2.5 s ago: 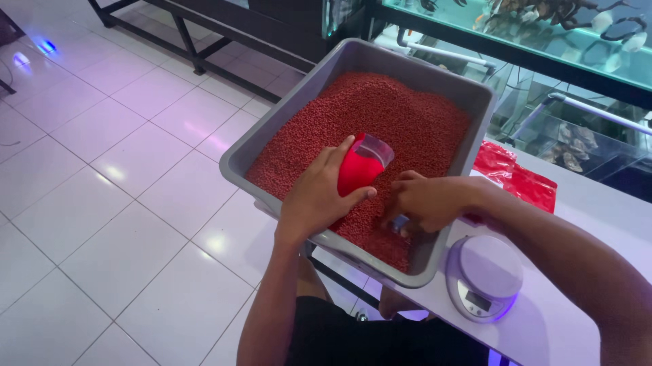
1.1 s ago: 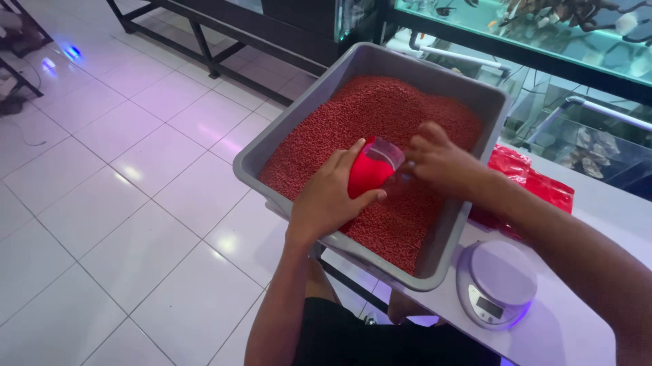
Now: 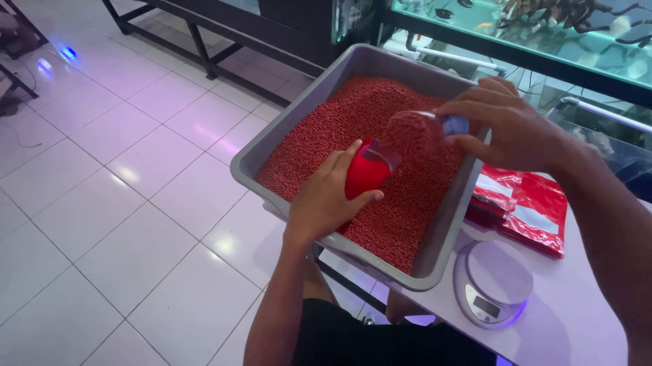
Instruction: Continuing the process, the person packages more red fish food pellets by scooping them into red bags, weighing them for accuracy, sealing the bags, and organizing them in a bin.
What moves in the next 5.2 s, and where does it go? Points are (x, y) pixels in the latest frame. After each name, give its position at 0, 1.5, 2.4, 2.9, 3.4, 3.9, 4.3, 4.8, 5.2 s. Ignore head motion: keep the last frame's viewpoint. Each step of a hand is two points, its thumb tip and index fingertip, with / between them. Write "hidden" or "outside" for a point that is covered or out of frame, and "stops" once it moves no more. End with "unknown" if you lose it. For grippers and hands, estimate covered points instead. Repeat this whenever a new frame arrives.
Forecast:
red stand-up pouch: (368, 171) (360, 165) (365, 170) (364, 168) (364, 169) (362, 172) (371, 164) (487, 180) (557, 261)
clear bottle scoop with blue cap: (423, 129) (432, 155) (411, 128) (402, 197) (443, 124) (420, 117) (393, 206) stops
left hand: (380, 196)/(358, 141) (375, 184)/(346, 135) (374, 196)/(354, 140) (377, 196)/(353, 137) (380, 188)/(344, 127) (381, 188)/(348, 125) (396, 183)/(352, 113) (533, 207)/(475, 127) (534, 254)/(532, 223)
right hand: (452, 144)/(438, 116) (461, 154)/(441, 142) (429, 141)/(416, 118) (403, 211)/(404, 203) (472, 130)/(459, 108) (445, 138)/(441, 119) (405, 209)/(413, 166) (502, 206)/(517, 206) (581, 287)/(583, 290)

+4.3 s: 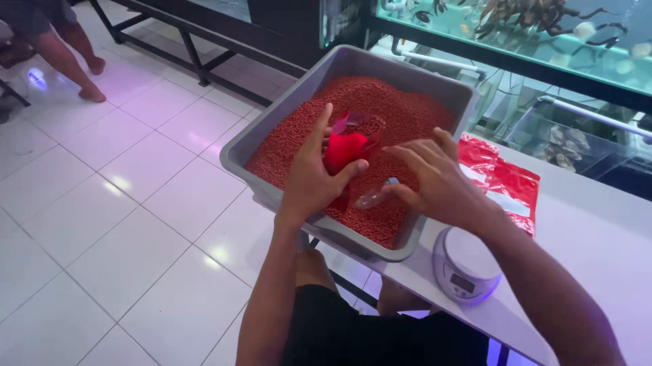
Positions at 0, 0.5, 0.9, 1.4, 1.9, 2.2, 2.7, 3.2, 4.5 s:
red stand-up pouch: (349, 149) (451, 159) (521, 234) (567, 311) (582, 322) (591, 320) (546, 264) (515, 241) (507, 238)
left hand: (371, 164)/(330, 102) (482, 172)/(434, 107) (495, 223)/(493, 197) (543, 279)/(541, 271) (554, 289)/(567, 273) (570, 300)/(587, 294) (541, 257)/(563, 250) (488, 230)/(505, 204) (440, 230)/(445, 221)
right hand: (383, 191)/(389, 152) (465, 181)/(479, 181) (542, 256)/(544, 259) (600, 340)/(599, 338) outside/(621, 334) (615, 351)/(579, 320) (584, 285)/(537, 264) (551, 259)/(529, 227) (520, 280)/(535, 262)

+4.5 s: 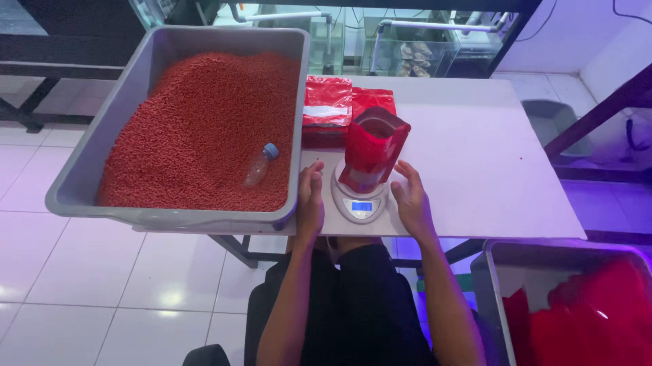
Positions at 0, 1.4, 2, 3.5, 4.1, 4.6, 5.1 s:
red stand-up pouch: (372, 153) (359, 149) (332, 139) (361, 145) (376, 154) stops
left hand: (314, 171)/(321, 161) (363, 167)/(345, 142) (306, 161)/(308, 135) (332, 151)/(341, 135) (349, 153)/(354, 133) (343, 159)/(341, 133) (369, 180)/(346, 134)
right hand: (392, 181)/(400, 161) (372, 192)/(402, 164) (370, 165)/(407, 131) (353, 189)/(367, 163) (363, 194)/(376, 168) (391, 177)/(395, 158) (387, 181)/(387, 165)

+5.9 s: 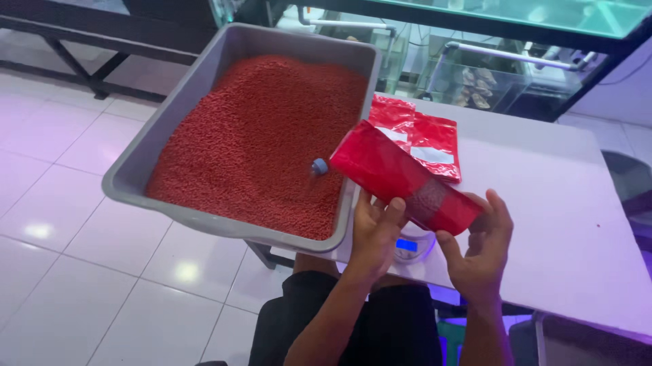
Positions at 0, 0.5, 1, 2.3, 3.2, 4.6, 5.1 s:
red stand-up pouch: (402, 181) (390, 175) (386, 172) (435, 192) (436, 194) (403, 178) (390, 171)
left hand: (399, 200)/(382, 169) (380, 195)/(377, 165) (379, 194)/(376, 163) (420, 204)/(421, 180) (414, 198)/(412, 161) (404, 199)/(385, 166) (377, 190)/(368, 160)
right hand: (440, 232)/(490, 195) (437, 213)/(485, 171) (435, 206)/(472, 168) (408, 234)/(434, 207) (444, 215)/(452, 191) (433, 233)/(478, 189) (428, 217)/(482, 163)

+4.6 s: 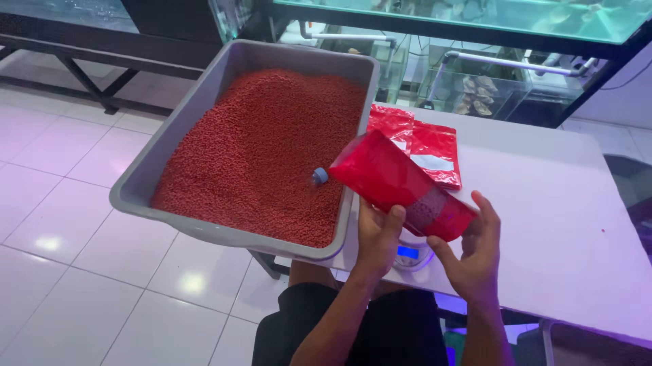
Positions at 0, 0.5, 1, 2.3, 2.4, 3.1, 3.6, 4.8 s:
red stand-up pouch: (399, 185) (385, 179) (381, 176) (391, 180) (403, 181) (427, 194) (430, 198) (426, 202)
left hand: (400, 206)/(382, 174) (372, 197)/(365, 169) (370, 196)/(363, 170) (387, 194)/(374, 171) (403, 195)/(394, 173) (427, 213)/(408, 167) (420, 211)/(407, 165) (436, 196)/(435, 184)
right hand: (431, 239)/(474, 194) (423, 223)/(474, 169) (423, 216)/(470, 160) (406, 234)/(446, 187) (404, 235)/(442, 187) (410, 229)/(435, 198) (439, 219)/(457, 189) (435, 198)/(442, 186)

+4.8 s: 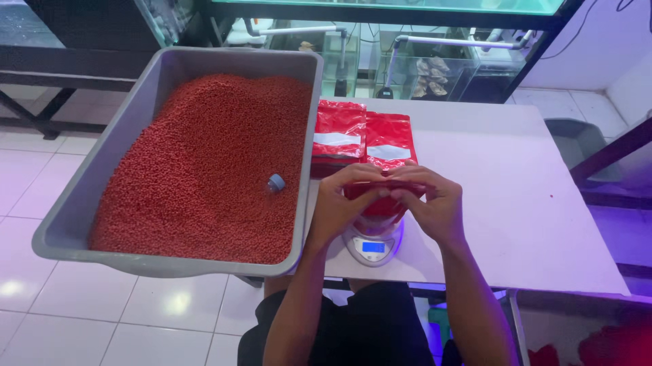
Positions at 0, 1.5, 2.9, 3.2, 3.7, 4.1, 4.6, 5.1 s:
red stand-up pouch: (380, 199) (384, 210) (434, 213) (520, 251) outside outside (627, 361) (614, 342)
left hand: (389, 191)/(386, 180) (386, 202)/(371, 171) (433, 221)/(424, 190) (520, 256)/(518, 220) outside outside (617, 347)/(615, 330) (600, 353)/(587, 319)
right hand: (389, 193)/(395, 180) (399, 212)/(406, 183) (446, 221)/(458, 194) (548, 252)/(554, 244) outside outside outside/(647, 362) outside/(646, 349)

